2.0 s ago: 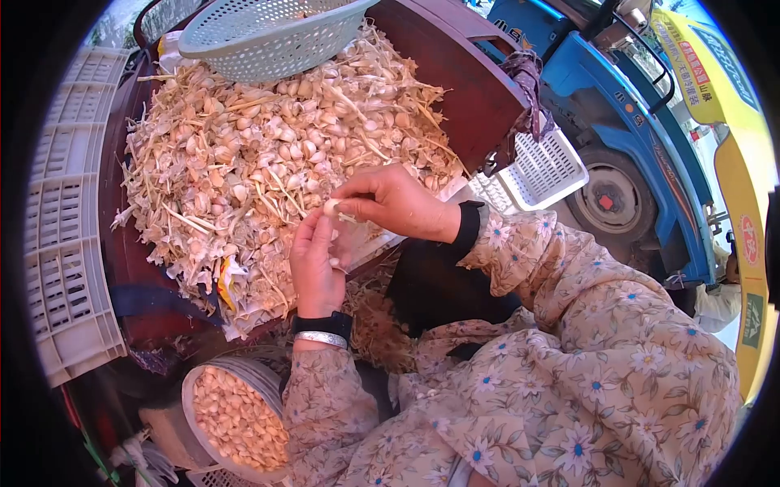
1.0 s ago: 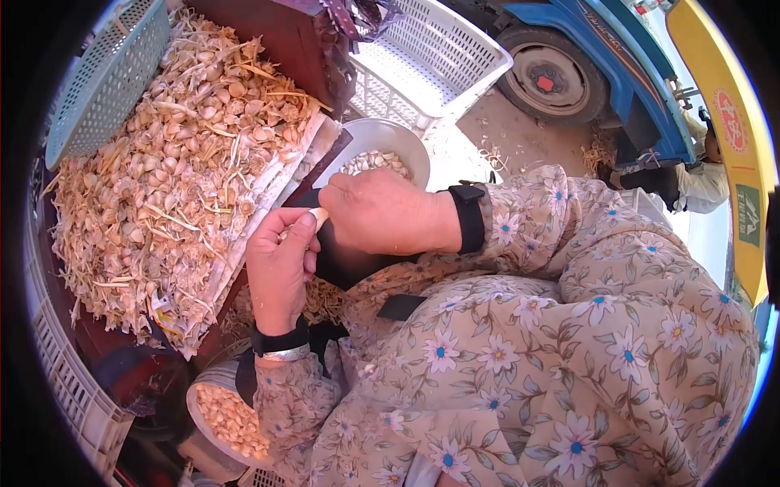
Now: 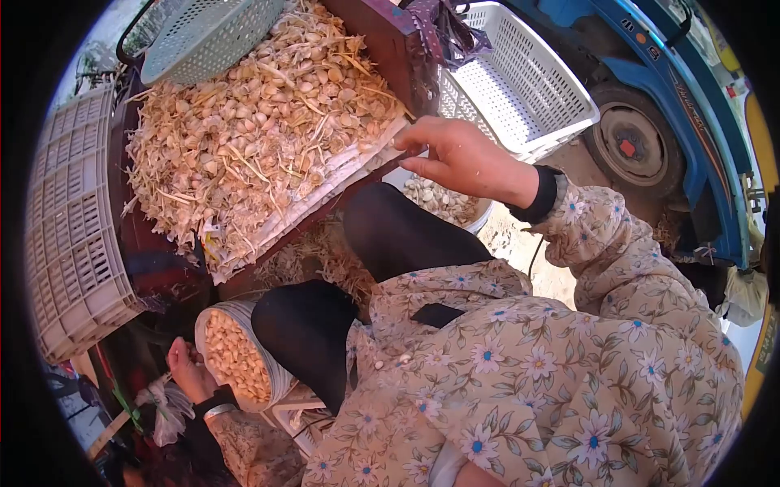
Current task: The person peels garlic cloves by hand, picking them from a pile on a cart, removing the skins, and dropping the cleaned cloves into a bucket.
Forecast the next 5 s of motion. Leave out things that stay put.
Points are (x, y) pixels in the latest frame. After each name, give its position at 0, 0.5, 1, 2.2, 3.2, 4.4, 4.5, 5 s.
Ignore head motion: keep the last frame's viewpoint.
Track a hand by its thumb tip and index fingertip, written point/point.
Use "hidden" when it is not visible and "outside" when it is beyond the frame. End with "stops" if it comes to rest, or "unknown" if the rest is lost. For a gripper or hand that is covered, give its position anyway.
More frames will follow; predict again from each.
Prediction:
large garlic piece with papery skin: hidden hidden hidden (234, 149) (237, 161) (269, 165) (267, 161) (250, 166)
left hand: (175, 340)/(180, 340) (198, 248)/(201, 240) (251, 162)/(261, 157) (239, 159)/(225, 152) (247, 162)/(237, 159) (275, 166)/(278, 148) (274, 162)/(277, 146) (255, 167)/(257, 153)
right hand: (412, 163)/(408, 151) (294, 103)/(291, 97) (279, 114)/(279, 107) (257, 93)/(250, 87) (235, 162)/(248, 157) (280, 144)/(276, 149) (277, 149)/(272, 148) (270, 168)/(262, 156)

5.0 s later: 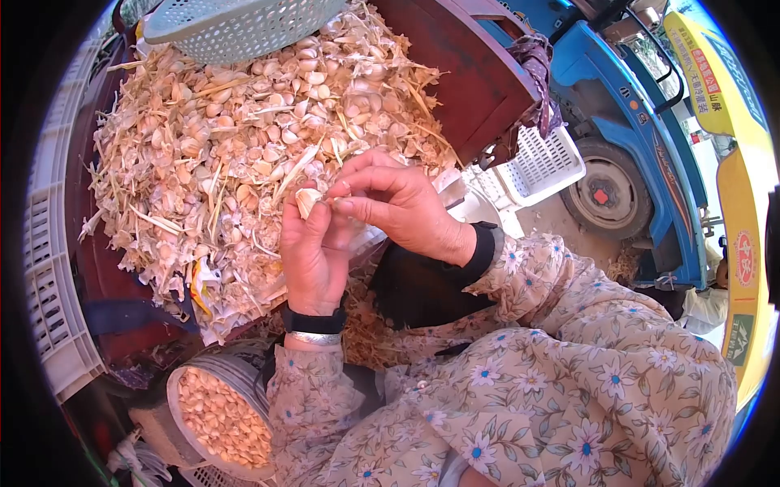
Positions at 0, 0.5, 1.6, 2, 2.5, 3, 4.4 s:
large garlic piece with papery skin: (308, 201) (285, 294) (477, 434) (433, 399) (437, 396) (434, 392) (429, 369)
pinkish garlic clove: hidden (345, 351) (505, 449) (452, 411) (457, 410) (453, 407) hidden
left hand: (316, 203)/(311, 183) (306, 348)/(285, 247) (486, 461)/(465, 391) (441, 410)/(423, 358) (449, 403)/(432, 365) (449, 398)/(442, 367) (183, 456)/(179, 448)
right hand: (344, 210)/(334, 191) (366, 214)/(345, 201) (519, 292)/(494, 282) (475, 398)/(463, 387) (476, 399)/(466, 383) (456, 398)/(445, 380) (430, 356)/(418, 361)

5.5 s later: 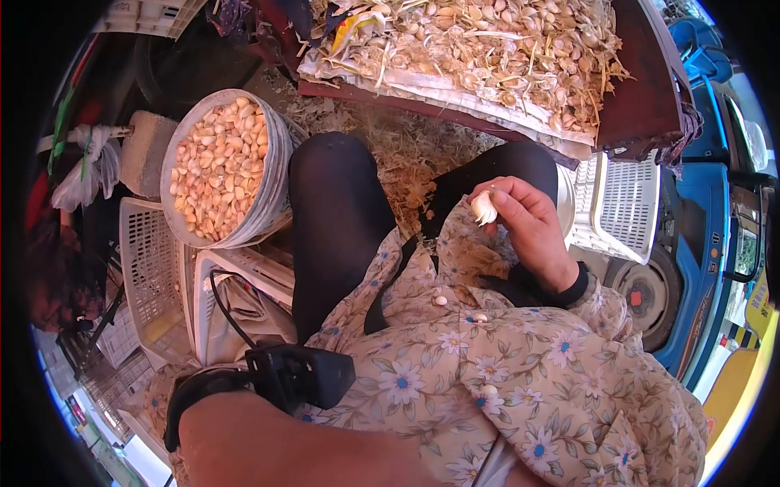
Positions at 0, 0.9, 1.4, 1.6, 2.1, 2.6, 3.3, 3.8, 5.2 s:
large garlic piece with papery skin: (484, 208) (452, 204) (475, 217) (470, 214) (527, 311) hidden hidden hidden hidden
left hand: outside (460, 209)/(456, 190) (445, 198)/(454, 196) (443, 203)/(457, 195) (526, 336)/(519, 264) unknown
right hand: (500, 193)/(480, 199) (475, 214)/(481, 206) (491, 210)/(496, 206) (496, 206)/(498, 202) (547, 172)/(519, 169) (527, 62)/(524, 65) (498, 24)/(492, 14) (558, 46)/(551, 37) (748, 215)/(748, 176)

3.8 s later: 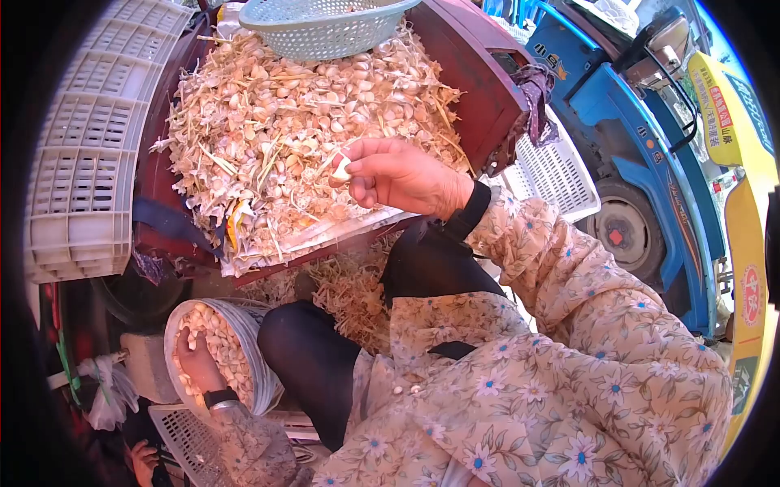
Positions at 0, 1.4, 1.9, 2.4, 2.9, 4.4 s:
tan garlic clove: hidden (299, 161) (307, 168) (332, 182) (315, 178) hidden
left hand: (198, 335)/(186, 327) (303, 161)/(296, 157) (314, 170)/(307, 158) (338, 184)/(331, 173) (313, 180)/(306, 176) outside
right hand: (355, 168)/(347, 163) (419, 363)/(362, 371) (330, 154)/(345, 153) (334, 160)/(341, 172) (325, 182)/(320, 168) (365, 298)/(341, 290)

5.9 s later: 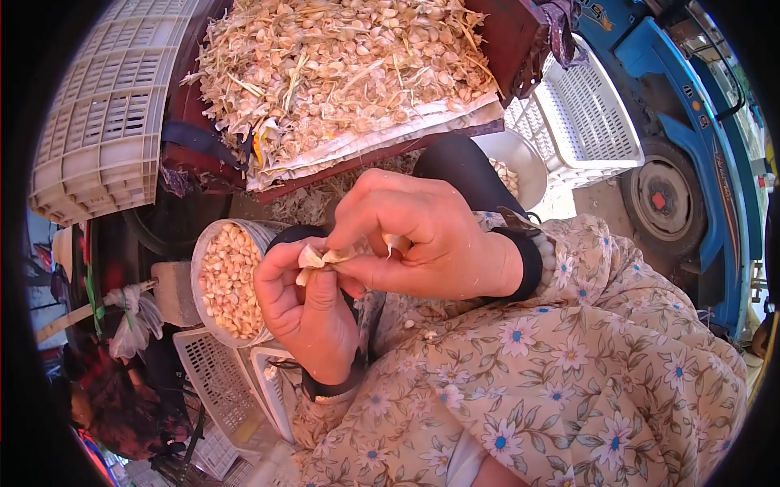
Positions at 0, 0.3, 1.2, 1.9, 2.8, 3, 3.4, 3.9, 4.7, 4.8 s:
tan garlic clove: (312, 258) (304, 243) hidden hidden hidden hidden (220, 410) hidden hidden hidden
left hand: (312, 265)/(296, 236) (300, 256)/(299, 231) (353, 236)/(350, 227) outside unknown
right hand: (352, 264)/(339, 247) (360, 263)/(351, 239) outside unknown

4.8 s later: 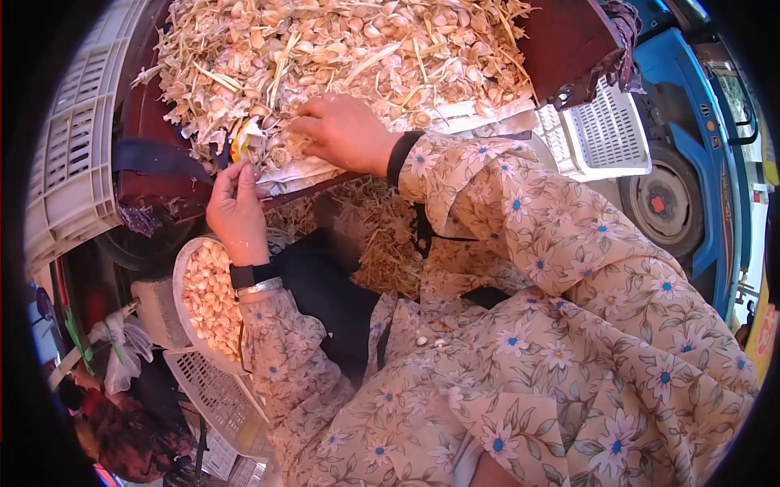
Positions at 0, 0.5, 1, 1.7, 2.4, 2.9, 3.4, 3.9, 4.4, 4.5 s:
dry garlic root scrap: hidden hidden (435, 187) (426, 137) hidden hidden hidden hidden hidden hidden
pale garlic clove: hidden hidden hidden hidden hidden hidden (366, 159) (337, 157) (307, 156) (314, 157)
left hand: (245, 165)/(248, 160) (328, 226)/(327, 221) (374, 177)/(371, 173) (381, 172)/(382, 164) (274, 245)/(274, 234) (316, 211)/(315, 192) (362, 120)/(379, 121) (334, 134)/(333, 130) (278, 117)/(315, 116) (286, 117)/(322, 118)
right hand: (312, 148)/(297, 128) (337, 124)/(333, 110) (460, 196)/(445, 182) (439, 165)/(434, 139) (490, 99)/(488, 90) (485, 112)/(483, 104) (407, 111)/(414, 84) (443, 108)/(422, 100) (338, 163)/(328, 139) (325, 170)/(319, 148)

